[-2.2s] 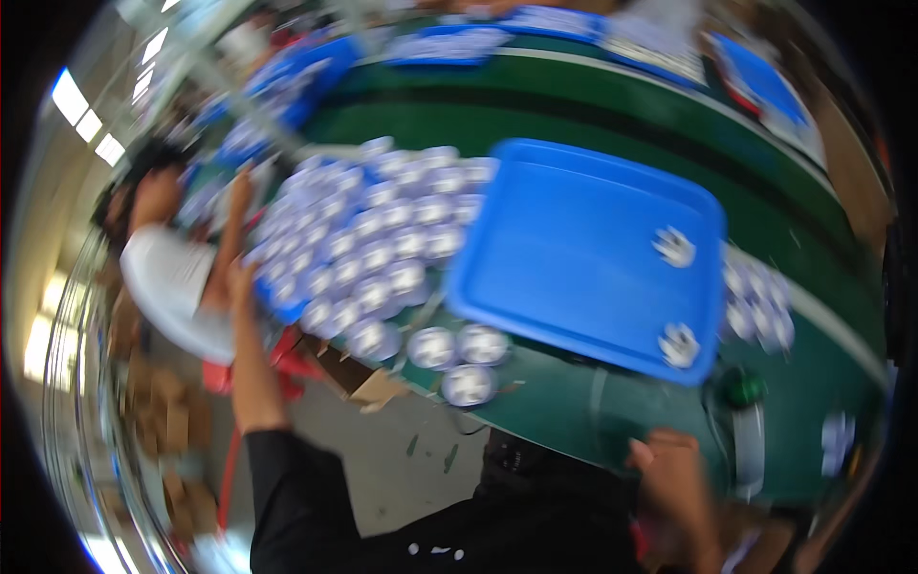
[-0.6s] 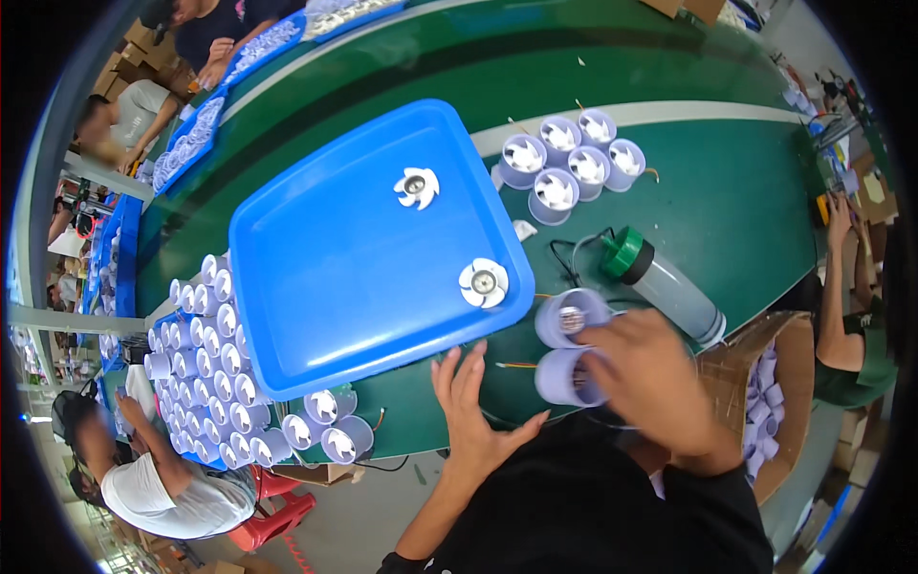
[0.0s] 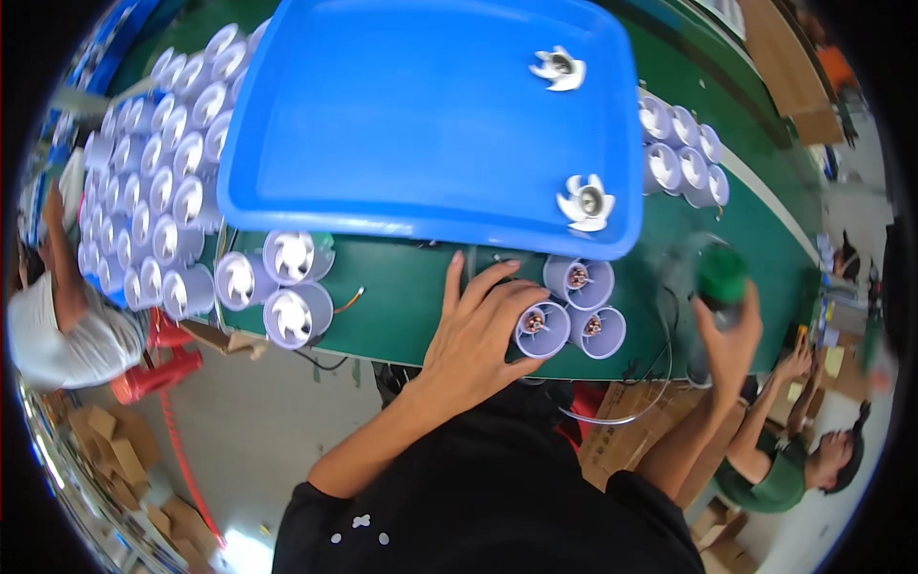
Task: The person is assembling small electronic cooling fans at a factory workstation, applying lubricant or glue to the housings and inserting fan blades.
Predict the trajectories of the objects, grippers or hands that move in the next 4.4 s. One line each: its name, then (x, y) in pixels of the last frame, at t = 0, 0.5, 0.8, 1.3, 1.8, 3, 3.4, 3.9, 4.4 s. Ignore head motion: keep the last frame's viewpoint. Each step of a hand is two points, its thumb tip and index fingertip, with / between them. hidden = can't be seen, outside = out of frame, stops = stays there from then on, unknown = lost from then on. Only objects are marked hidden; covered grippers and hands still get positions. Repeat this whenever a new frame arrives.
lavender fan housing: (542, 330) (564, 321) (567, 327) hidden hidden (561, 322) stops
clear dispenser syringe with green cap: (717, 309) (723, 336) (709, 339) (703, 335) (702, 339) (739, 311) (743, 312) (751, 373) (742, 365)
left hand: (538, 350)/(540, 293) (551, 354)/(557, 289) (557, 358)/(558, 293) unknown
right hand: (698, 304)/(728, 272) (794, 437)/(809, 266) (788, 458)/(793, 257) (789, 454)/(788, 256) (771, 459)/(784, 270) (805, 419)/(817, 257) (804, 423)/(822, 248) (798, 468)/(831, 325) (791, 460)/(814, 313)

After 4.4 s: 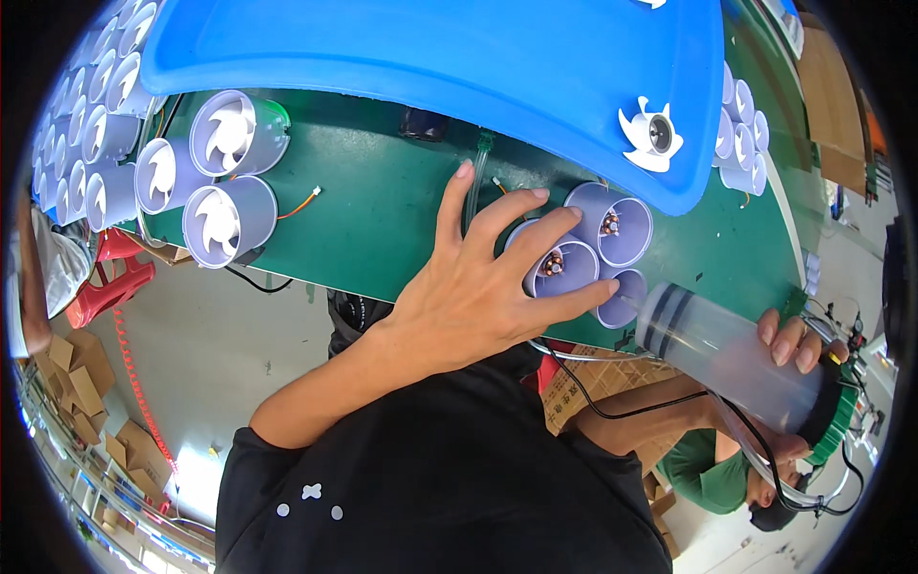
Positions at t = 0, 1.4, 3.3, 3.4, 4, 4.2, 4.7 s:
lavender fan housing: (559, 268) (531, 277) (504, 244) (509, 245) (485, 266) (402, 203) (380, 212)
clear dispenser syringe with green cap: (742, 366) (729, 313) (705, 274) stops
white fan blade: outside outside (504, 249) (510, 250) (485, 266) (402, 204) (380, 211)
white fan blade: (651, 135) (651, 135) (651, 135) (651, 135) (651, 135) (651, 135) (633, 197)
left hand: (538, 307)/(606, 291) (517, 304)/(539, 240) (500, 278)/(510, 190) (503, 278)/(513, 189) (477, 289)/(474, 219) (425, 237)/(384, 163) (586, 277)/(614, 203)
right hand: (779, 488)/(832, 345) (718, 296)/(759, 279) (557, 251)/(567, 236) (563, 253)/(573, 235) (640, 243)/(654, 270) (648, 166)/(661, 161) (661, 139)/(658, 129)

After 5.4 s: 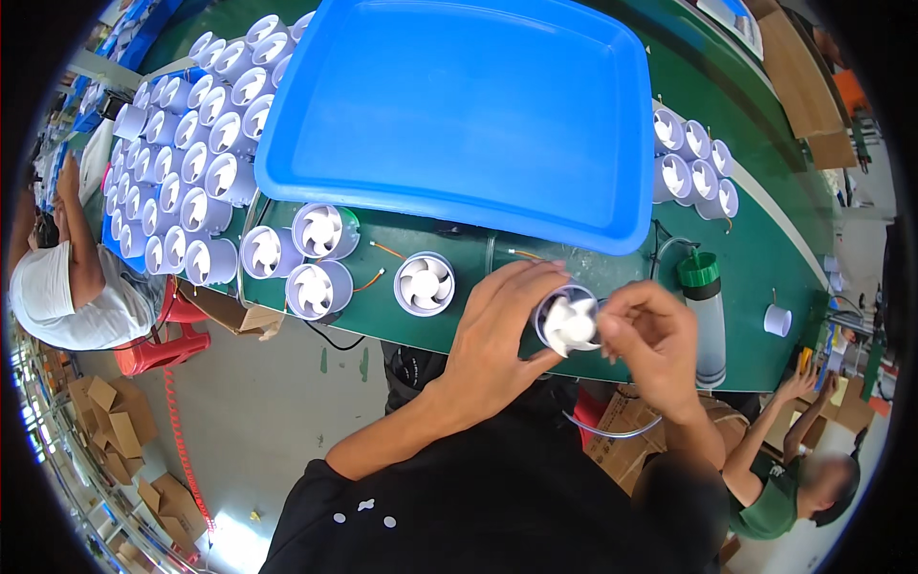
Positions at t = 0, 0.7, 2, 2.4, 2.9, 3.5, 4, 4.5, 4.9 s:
lavender fan housing: (425, 283) (425, 283) (382, 319) (292, 279) (179, 222) (108, 194) hidden hidden hidden
lavender fan housing: (562, 316) (554, 340) (418, 275) (480, 264) (229, 199) (113, 183) hidden hidden hidden
lavender fan housing: (612, 330) (612, 330) (612, 330) (612, 330) (612, 330) (612, 330) (612, 330) (610, 324) (784, 247)
white fan blade: (571, 323) (550, 340) (399, 288) (473, 273) hidden hidden hidden hidden hidden
left hand: (559, 345)/(563, 276) (538, 371)/(549, 299) (426, 319)/(381, 254) (480, 303)/(465, 238) (201, 251)/(172, 184) (122, 203)/(109, 176) (122, 211)/(114, 186) (108, 195)/(111, 180) (110, 212)/(107, 198)
right hand: (600, 321)/(602, 312) (656, 335)/(660, 371) (669, 326)/(644, 349) (663, 323)/(639, 338) (662, 330)/(642, 342) (657, 322)/(644, 332) (636, 330)/(633, 320) (574, 333)/(640, 301) (756, 254)/(794, 242)

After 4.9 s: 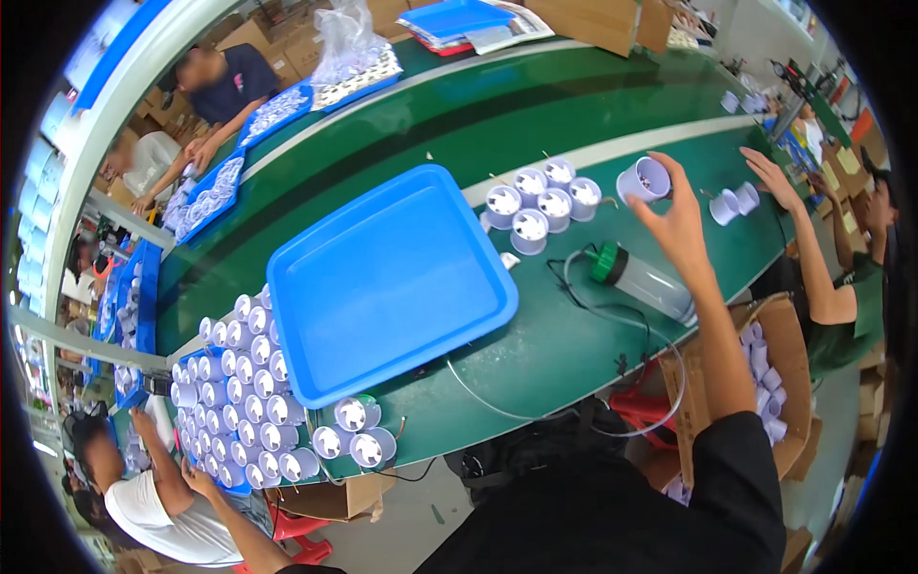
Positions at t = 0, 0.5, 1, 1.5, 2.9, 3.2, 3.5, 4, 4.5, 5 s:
lavender fan housing: (644, 181) (625, 196) stops
blue plastic tray: (390, 283) (390, 283) (401, 273) (476, 62) (632, 87) (643, 130) (659, 136) (653, 124) stops
left hand: (189, 465)/(181, 456) (197, 468)/(190, 457) (188, 474)/(179, 471) (438, 474)/(445, 469) (466, 438)/(478, 431) (467, 440)/(475, 434) (469, 438)/(477, 431) (468, 438)/(475, 432) (494, 459)/(489, 452) (507, 470)/(499, 458)
right hand: (632, 209)/(652, 165) (545, 231)/(553, 212) (497, 256)/(489, 236) (602, 65)/(602, 66) (722, 111)/(719, 99) (716, 145)/(715, 135) (708, 122)/(715, 107) (530, 49)/(534, 54) (464, 33)/(459, 37) (464, 41)/(455, 44)

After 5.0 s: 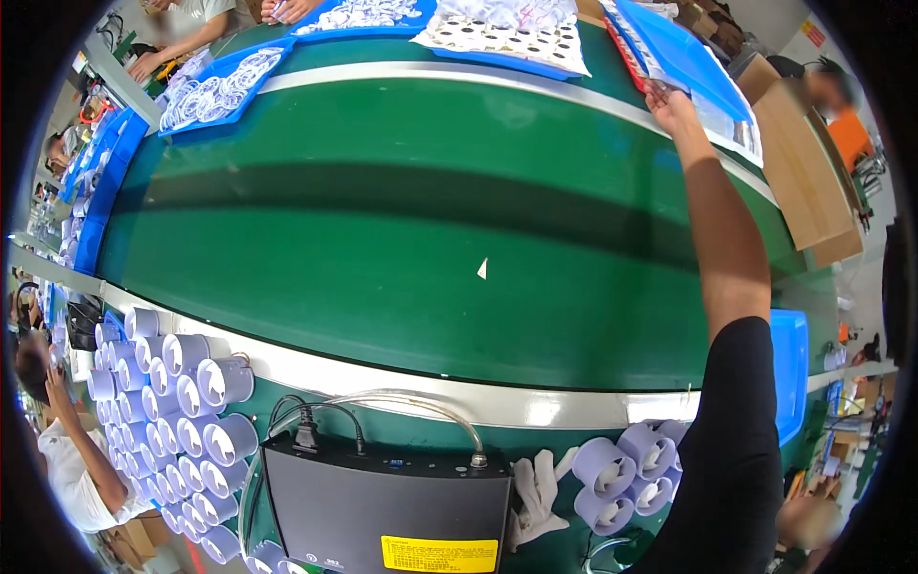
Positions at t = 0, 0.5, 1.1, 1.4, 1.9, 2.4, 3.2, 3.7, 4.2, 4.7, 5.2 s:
blue plastic tray: (691, 57) (683, 59) (700, 76) (712, 86) (706, 82) (716, 98) (732, 93) (709, 177) outside outside outside
paper-lined blue tray of fan blades: (648, 57) (645, 58) (664, 77) (672, 83) (664, 83) (673, 104) (677, 112) (625, 212) (470, 429) (426, 492) (375, 494)
newspaper sheet: (733, 132) (732, 133) (749, 160) (760, 173) (758, 171) (774, 186) (807, 113) (772, 33) hidden (368, 563) (363, 471)
left hand: outside outside outside outside outside outside outside (119, 299)/(156, 257) (177, 292)/(276, 288) (214, 421)/(273, 419) (229, 413)/(259, 402)
right hand: (666, 80)/(652, 74) (675, 76)/(667, 77) (702, 109)/(693, 110) (710, 122)/(702, 117) (702, 116)/(688, 107) (728, 143)/(715, 134) (774, 161)/(755, 148) (804, 249)/(763, 206) (746, 379)/(714, 345) (655, 453)/(628, 431) (590, 474)/(562, 458)

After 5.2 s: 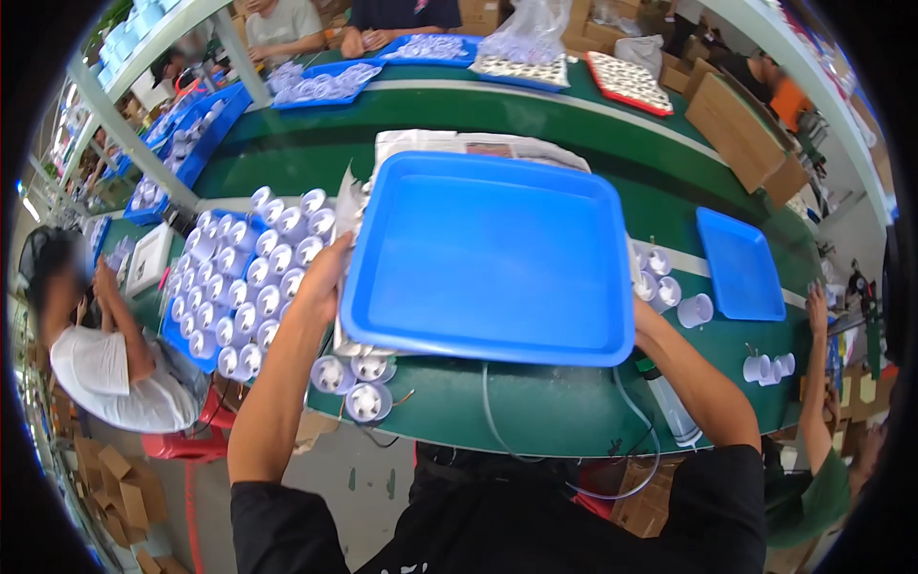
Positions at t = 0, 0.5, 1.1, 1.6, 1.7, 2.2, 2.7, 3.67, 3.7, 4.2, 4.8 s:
blue plastic tray: (740, 264) (740, 264) (740, 264) (740, 264) (740, 264) (740, 264) (740, 264) (730, 208) (730, 201) (511, 241) (460, 234)
blue plastic tray: (488, 258) (491, 262) (477, 250) (468, 228) (466, 233) (457, 250) (483, 294) (464, 294) (466, 294) (333, 322) hidden
paper-lined blue tray of fan blades: (430, 344) (420, 345) (463, 339) stops
newspaper sheet: (480, 143) (505, 156) (623, 242) (652, 126) (654, 106) (493, 155) (464, 219) (442, 223) (443, 223) (333, 225) (474, 110)
left hand: (347, 237)/(365, 242) (332, 240)/(326, 225) (363, 227)/(355, 235) (342, 215)/(340, 219) (348, 217)/(346, 220) (344, 222)/(347, 228) (345, 246)/(345, 228) (350, 264)/(357, 231) (349, 264)/(356, 232) (330, 224)/(352, 233) (335, 246)/(336, 229)
right hand: (586, 275)/(567, 278) (619, 297)/(597, 260) (643, 243)/(621, 237) (759, 133)/(737, 113) (761, 108)/(735, 86) (431, 106)/(417, 121) (470, 224)/(449, 192) (768, 261)/(766, 250) (766, 249)/(763, 237) (536, 139)/(520, 129) (539, 109)/(547, 87)

